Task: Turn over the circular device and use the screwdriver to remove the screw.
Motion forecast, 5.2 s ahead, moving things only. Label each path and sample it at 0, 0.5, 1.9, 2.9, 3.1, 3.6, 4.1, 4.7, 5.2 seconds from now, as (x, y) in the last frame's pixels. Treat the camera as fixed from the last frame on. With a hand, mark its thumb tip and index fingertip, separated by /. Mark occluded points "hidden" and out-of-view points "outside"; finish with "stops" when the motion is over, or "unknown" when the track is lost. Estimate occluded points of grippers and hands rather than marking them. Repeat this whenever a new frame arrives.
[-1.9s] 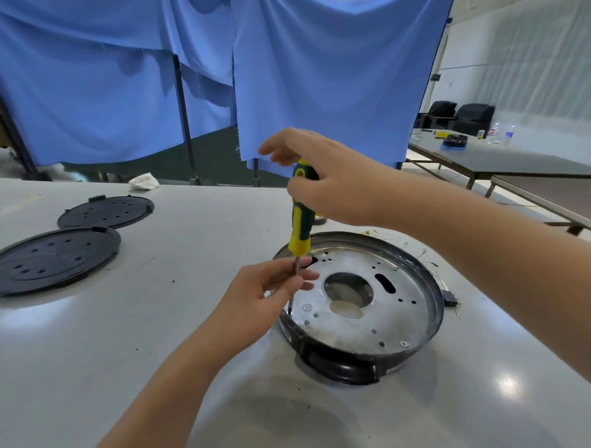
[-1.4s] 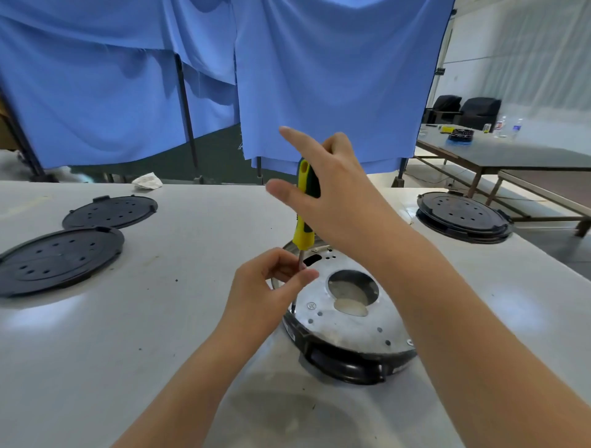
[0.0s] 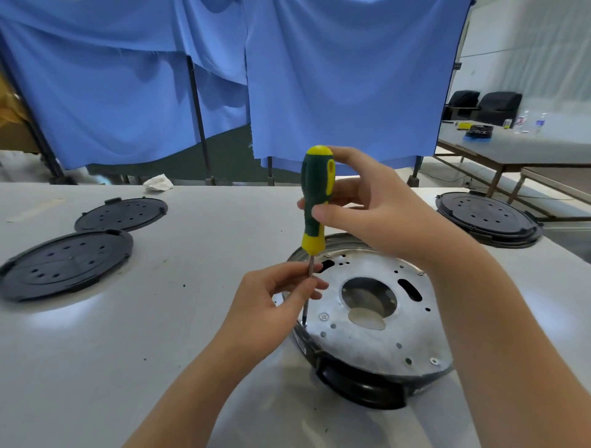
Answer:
green and yellow screwdriver: (314, 236) (317, 236) (308, 234) (265, 224) (261, 224) (258, 224) (260, 225) (290, 231) (310, 216)
long silver screw: (304, 324) (304, 324) (304, 324) hidden hidden hidden (303, 316) (413, 254) (493, 322)
left hand: (315, 278)/(325, 267) (310, 276)/(324, 267) (317, 280)/(318, 274) (288, 259)/(291, 256) (286, 258)/(288, 256) (285, 256)/(285, 254) (286, 258)/(288, 255) (312, 269)/(315, 268) (324, 253)/(331, 255)
right hand: (309, 210)/(307, 156) (311, 218)/(307, 157) (306, 234)/(294, 193) (303, 315)/(310, 318) (297, 315)/(313, 315) (301, 310)/(304, 310) (291, 297)/(300, 304) (419, 264)/(408, 263) (506, 332)/(502, 329)

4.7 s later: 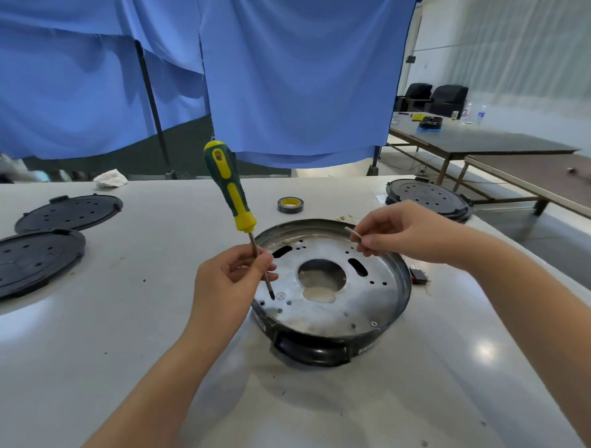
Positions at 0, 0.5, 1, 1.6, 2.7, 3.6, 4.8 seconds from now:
green and yellow screwdriver: (245, 220) (262, 205) (294, 210) (337, 200) (311, 264) (320, 253) (320, 252)
round black and metal device housing: (328, 288) (328, 288) (328, 288) (328, 288) (328, 286) (330, 278) (313, 290)
long silver screw: (354, 234) (426, 289) (413, 293) stops
left hand: (267, 254)/(269, 252) (278, 239)/(283, 240) (292, 244)/(300, 245) (277, 225)/(288, 234) (256, 298)/(271, 294) (258, 318)/(259, 318) (297, 287)/(290, 281)
right hand: (361, 242)/(352, 243) (437, 297)/(433, 295) (381, 222)/(384, 216) (330, 203)/(323, 196) (284, 294)/(304, 270) (291, 283)/(314, 260) (284, 281)/(312, 273)

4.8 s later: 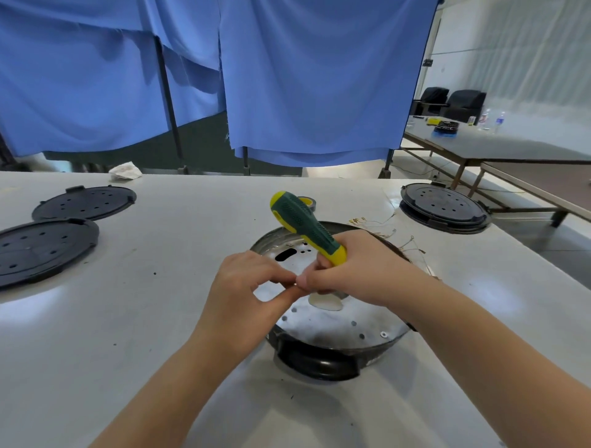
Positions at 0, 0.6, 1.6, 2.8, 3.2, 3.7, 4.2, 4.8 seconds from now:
green and yellow screwdriver: (336, 254) (458, 240) (436, 201) (387, 237) (382, 241) (373, 237) (372, 237) (367, 238)
round black and metal device housing: (332, 296) (332, 296) (332, 296) (332, 296) (332, 296) (321, 279) (314, 278) (316, 279)
small metal nut: (296, 282) hidden (451, 301) stops
left hand: (310, 288)/(303, 282) (283, 271)/(253, 302) (278, 268)/(247, 298) (263, 268)/(253, 290) (254, 259)/(254, 281) (290, 253)/(282, 268) (344, 300)/(338, 276) (344, 304)/(334, 272)
right hand: (297, 281)/(327, 275) (434, 266)/(441, 262) (431, 149)/(428, 197) (392, 195)/(378, 225) (378, 203)/(370, 235) (351, 210)/(350, 232) (341, 216)/(365, 232) (343, 172)/(351, 157)

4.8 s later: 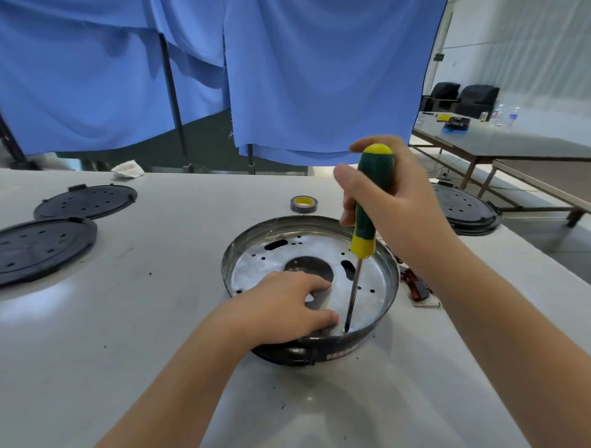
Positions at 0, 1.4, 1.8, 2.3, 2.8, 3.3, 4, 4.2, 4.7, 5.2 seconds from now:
green and yellow screwdriver: (364, 242) (374, 251) (370, 262) (376, 249) (376, 246) (360, 247) stops
left hand: (341, 311)/(332, 276) (339, 302)/(337, 275) (340, 302)/(338, 276) (340, 302)/(337, 276) (354, 296)/(372, 277) (374, 298)/(354, 291) (381, 298)/(367, 286) (359, 290)/(374, 282) stops
right hand: (337, 171)/(347, 155) (340, 170)/(401, 182) (350, 212)/(323, 191) (338, 190)/(394, 177) (422, 182)/(328, 170) (338, 168)/(369, 173) (329, 185)/(365, 154) (354, 180)/(342, 171) (357, 184)/(345, 179) (353, 171)/(339, 175)

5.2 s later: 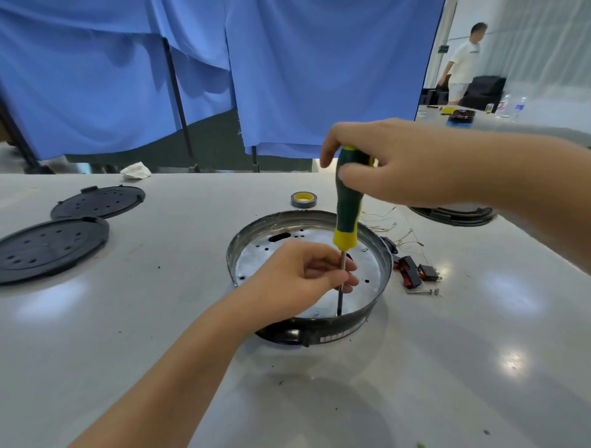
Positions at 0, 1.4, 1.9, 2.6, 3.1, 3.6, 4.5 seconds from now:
green and yellow screwdriver: (345, 235) (348, 233) (349, 227) (293, 201) (276, 202) (272, 201) (279, 206)
long silver screw: hidden hidden (340, 314) (327, 303) (315, 298) (371, 240) (412, 296)
left hand: (346, 276)/(358, 269) (346, 280)/(357, 274) (357, 273)/(360, 266) (312, 238)/(314, 239) (299, 235)/(301, 234) (293, 234)/(298, 231) (297, 242)/(301, 237)
right hand: (335, 165)/(324, 169) (332, 175)/(333, 164) (326, 179)/(326, 144) (335, 206)/(339, 163) (302, 306)/(309, 294) (362, 248)/(365, 235) (418, 296)/(422, 297)

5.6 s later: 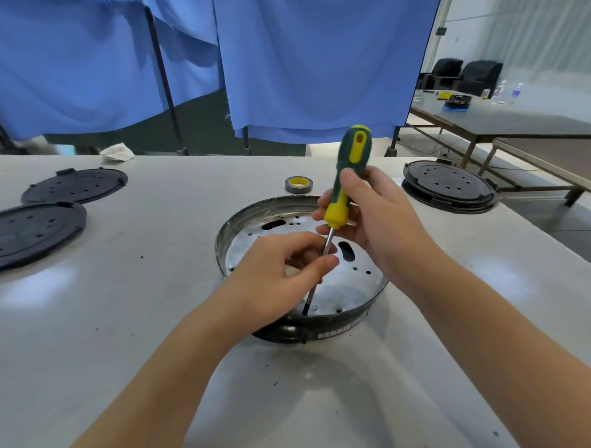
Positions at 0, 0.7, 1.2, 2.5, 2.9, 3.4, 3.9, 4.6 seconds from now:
green and yellow screwdriver: (337, 214) (455, 201) (416, 319) (438, 299) (472, 283) (472, 273) (402, 255) (426, 244)
round black and metal device housing: (303, 266) (307, 266) (301, 255) (295, 248) (304, 261) (299, 264) (291, 266) (290, 261)
left hand: (335, 259)/(339, 257) (327, 322)/(328, 270) (327, 309)/(333, 256) (319, 297)/(329, 249) (324, 314)/(335, 261) (310, 325)/(325, 265) (283, 335)/(306, 273) (357, 297)/(348, 295)
right hand: (342, 169)/(331, 172) (438, 164)/(438, 168) (372, 306)/(374, 307) (397, 312)/(411, 297) (433, 291)/(452, 274) (421, 268)/(451, 268) (369, 240)/(380, 243) (407, 191)/(413, 214)

